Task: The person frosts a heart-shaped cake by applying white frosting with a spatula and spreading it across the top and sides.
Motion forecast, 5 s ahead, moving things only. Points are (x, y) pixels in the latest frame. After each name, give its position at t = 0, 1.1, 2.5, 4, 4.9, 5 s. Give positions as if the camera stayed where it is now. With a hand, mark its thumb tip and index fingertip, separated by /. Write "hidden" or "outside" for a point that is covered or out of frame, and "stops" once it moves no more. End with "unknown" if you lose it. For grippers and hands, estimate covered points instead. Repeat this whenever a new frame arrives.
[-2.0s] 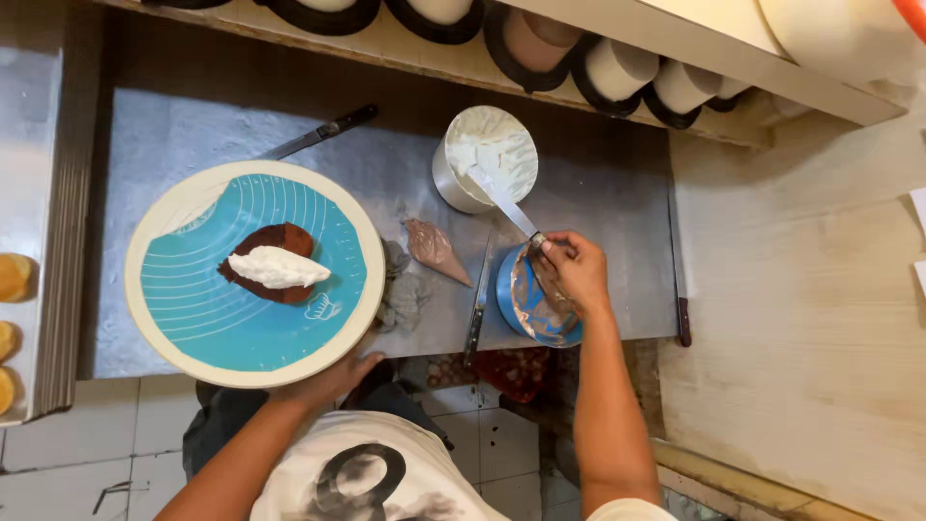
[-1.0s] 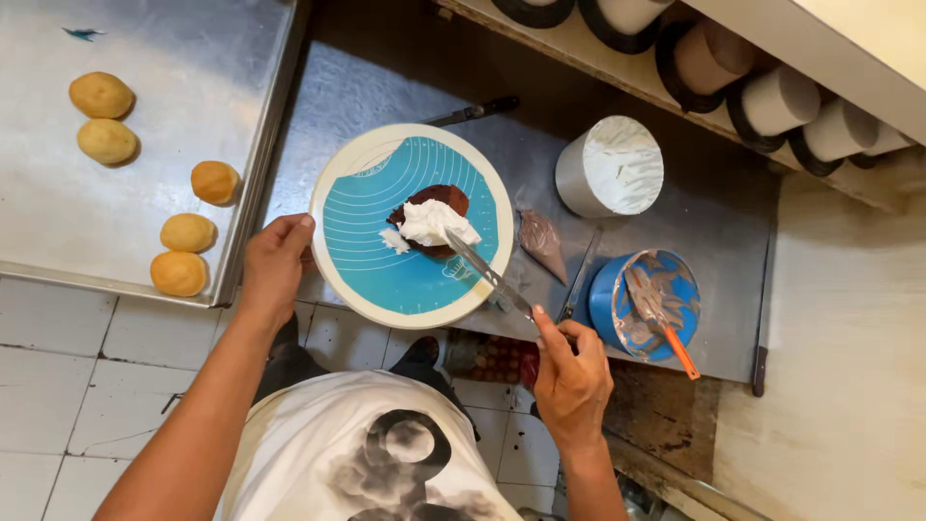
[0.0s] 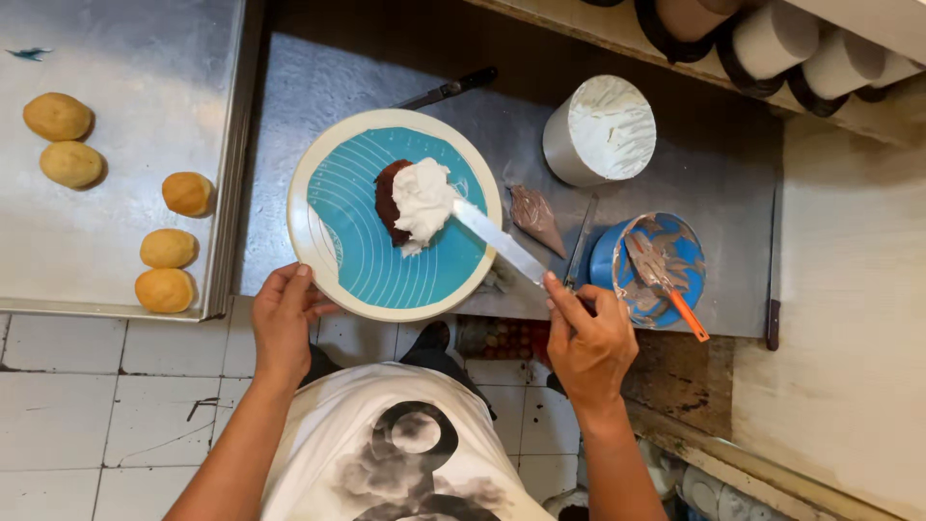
metal icing spatula with wooden handle: (530, 266) (516, 277) (509, 288) (481, 286) (483, 289) (493, 277)
small heart-shaped cake with white frosting: (415, 203) (401, 205) (409, 217) (411, 201) (400, 217) (407, 215)
left hand: (306, 271)/(314, 269) (354, 308)/(354, 307) (352, 306)/(351, 302) (365, 306)/(363, 306) (318, 280)/(328, 290) (348, 301)/(352, 308)
right hand: (554, 301)/(547, 280) (538, 306)/(532, 287) (532, 319)/(525, 301) (506, 308)/(503, 290) (507, 313)/(506, 295) (513, 310)/(511, 292)

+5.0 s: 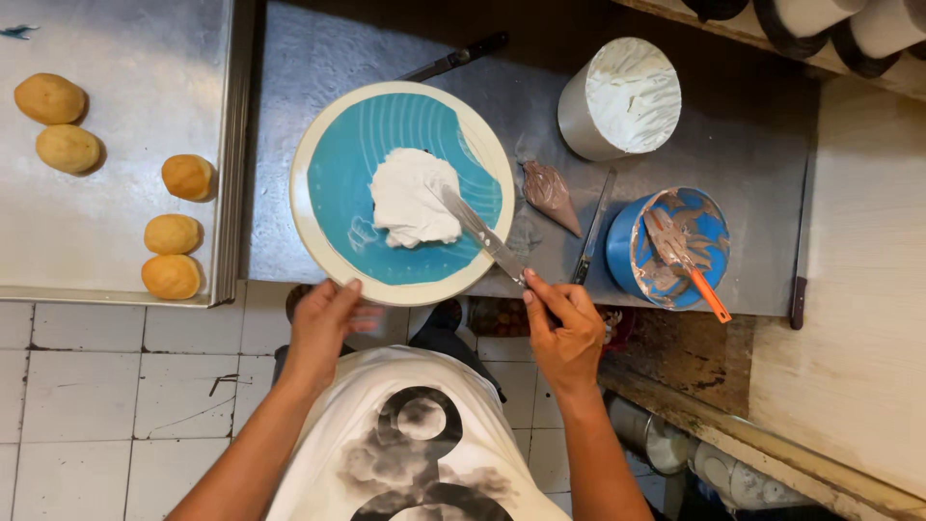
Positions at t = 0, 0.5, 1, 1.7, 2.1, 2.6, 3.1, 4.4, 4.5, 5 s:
metal icing spatula with wooden handle: (506, 260) (497, 267) (485, 279) (628, 156) (643, 212) (621, 240) (601, 210) (753, 173) (746, 164) (698, 132)
cake turntable with blue mat: (401, 192) (403, 196) (405, 194) (423, 172) stops
small heart-shaped cake with white frosting: (415, 197) (424, 184) (407, 198) (444, 175) stops
left hand: (357, 286)/(361, 293) (342, 271)/(352, 280) (299, 248)/(325, 261) (356, 253)/(355, 247) (467, 303)/(484, 276) (457, 249)/(481, 245) (496, 277)/(493, 253) (535, 272)/(539, 233) (535, 266)/(540, 229) (527, 256)/(543, 222)
right hand: (527, 295)/(525, 276) (517, 293)/(515, 277) (505, 306)/(501, 292) (618, 204)/(629, 175) (636, 255)/(630, 233) (611, 268)/(607, 259) (594, 260)/(605, 232) (770, 202)/(769, 203) (773, 176)/(770, 189) (721, 134)/(711, 139)

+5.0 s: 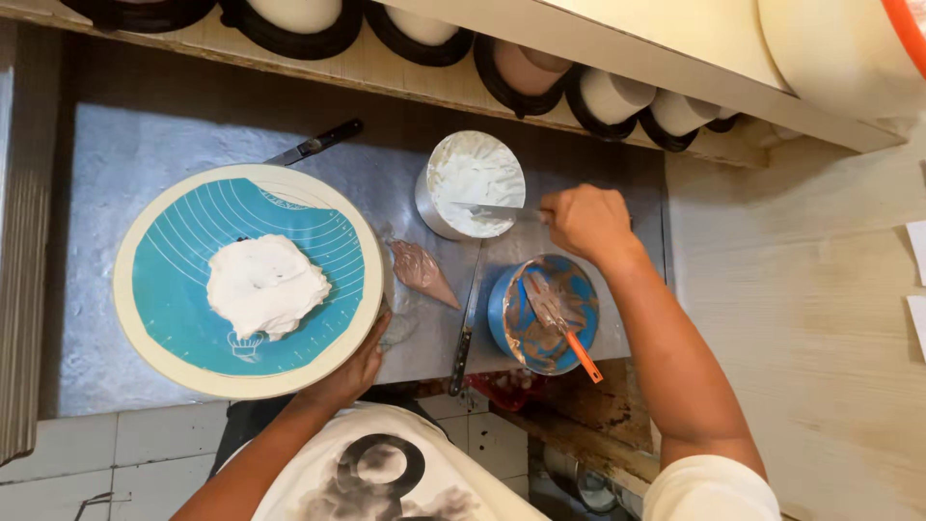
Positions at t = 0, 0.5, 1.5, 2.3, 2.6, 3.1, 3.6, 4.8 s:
metal icing spatula with wooden handle: (532, 214) (528, 223) (511, 228) (488, 272) (496, 271) (508, 237) (509, 264) (511, 253)
left hand: (383, 349)/(396, 312) (384, 343)/(398, 308) (385, 342)/(400, 311) (389, 349)/(405, 318) (391, 347)/(401, 315) (438, 275)/(410, 226) (436, 283)/(414, 235) (453, 275)/(411, 225)
right hand: (550, 217)/(546, 219) (538, 227)/(533, 225) (523, 237)/(517, 226) (504, 287)/(496, 280) (520, 294)/(512, 288) (519, 237)/(524, 239) (529, 287)/(523, 277) (538, 258)/(523, 252)

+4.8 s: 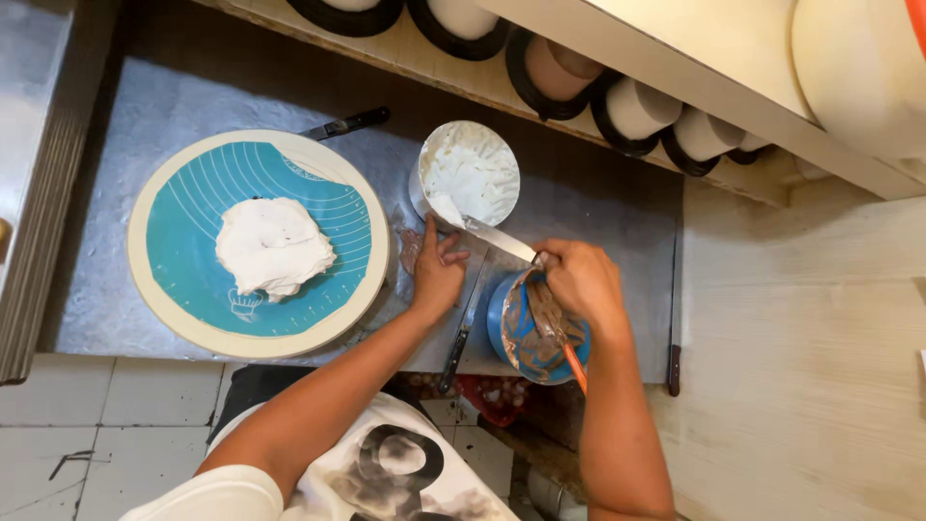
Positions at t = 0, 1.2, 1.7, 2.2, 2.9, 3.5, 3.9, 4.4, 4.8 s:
metal icing spatula with wooden handle: (521, 250) (475, 299) (319, 266) (200, 246) (148, 262) (129, 270) (152, 271) (138, 286) (143, 254)
cake turntable with blue mat: (258, 243) (266, 248) (252, 256) (232, 258) stops
small heart-shaped cake with white frosting: (273, 247) (273, 249) (240, 246) (223, 247) (233, 256) (234, 262) (227, 268) stops
left hand: (460, 269)/(425, 215) (279, 353)/(288, 342) (170, 335)/(180, 331) (149, 331)/(167, 325) (173, 343)/(180, 347) (173, 336)/(177, 339) (152, 332)/(165, 330) (151, 328)/(164, 327) (210, 357)/(204, 373)
right hand: (546, 258)/(533, 252) (504, 320)/(506, 321) (344, 279)/(360, 297) (173, 240)/(229, 229) (130, 278)/(150, 251) (113, 280)/(120, 265) (141, 286)/(144, 273) (135, 294)/(123, 291) (135, 262)/(126, 254)

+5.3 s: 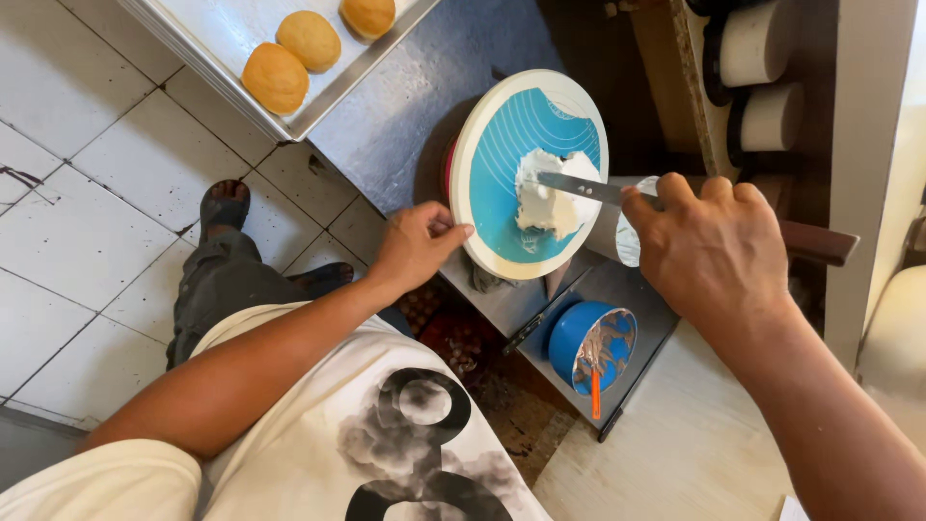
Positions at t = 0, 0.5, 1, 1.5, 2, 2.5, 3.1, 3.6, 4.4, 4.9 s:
metal icing spatula with wooden handle: (666, 207) (657, 234) (650, 218) (650, 217) (651, 221) (665, 196) (663, 215) (684, 173) (656, 224) (654, 219)
left hand: (472, 231)/(453, 239) (467, 205)/(455, 209) (468, 207)/(451, 208) (464, 180)/(455, 182) (474, 237)/(451, 243) (474, 229)/(448, 245) (474, 230)/(448, 244) (474, 232)/(447, 246) (467, 208)/(450, 216) (473, 239)/(449, 246)
right hand: (653, 220)/(631, 189) (648, 238)/(619, 213) (630, 215)/(617, 211) (627, 208)/(610, 199) (643, 208)/(612, 198) (659, 196)/(633, 183) (668, 215)/(652, 219) (701, 170)/(662, 166) (650, 223)/(632, 224) (654, 213)/(629, 218)

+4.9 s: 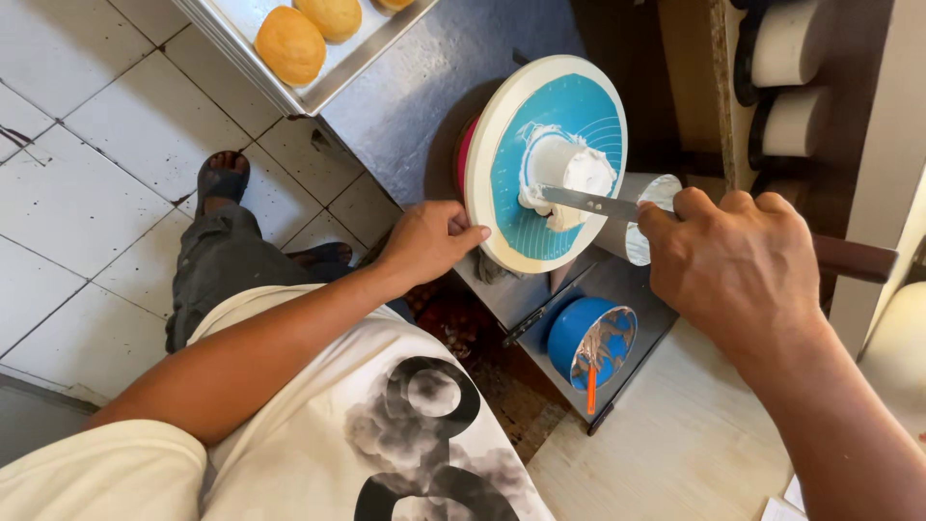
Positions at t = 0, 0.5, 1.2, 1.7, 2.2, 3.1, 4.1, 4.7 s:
metal icing spatula with wooden handle: (683, 221) (683, 212) (691, 213) (688, 224) (676, 241) (677, 235) (666, 198) (666, 208)
left hand: (487, 229)/(461, 236) (481, 203)/(464, 209) (483, 199)/(465, 203) (479, 187)/(465, 186) (482, 163)/(471, 165) (483, 167)/(469, 169) (487, 230)/(462, 236) (480, 166)/(462, 179)
right hand: (684, 215)/(656, 219) (673, 208)/(642, 196) (690, 218)/(656, 186) (687, 226)/(656, 200) (676, 232)/(642, 217) (664, 211)/(645, 213) (651, 169)/(658, 188) (664, 190)/(636, 191)

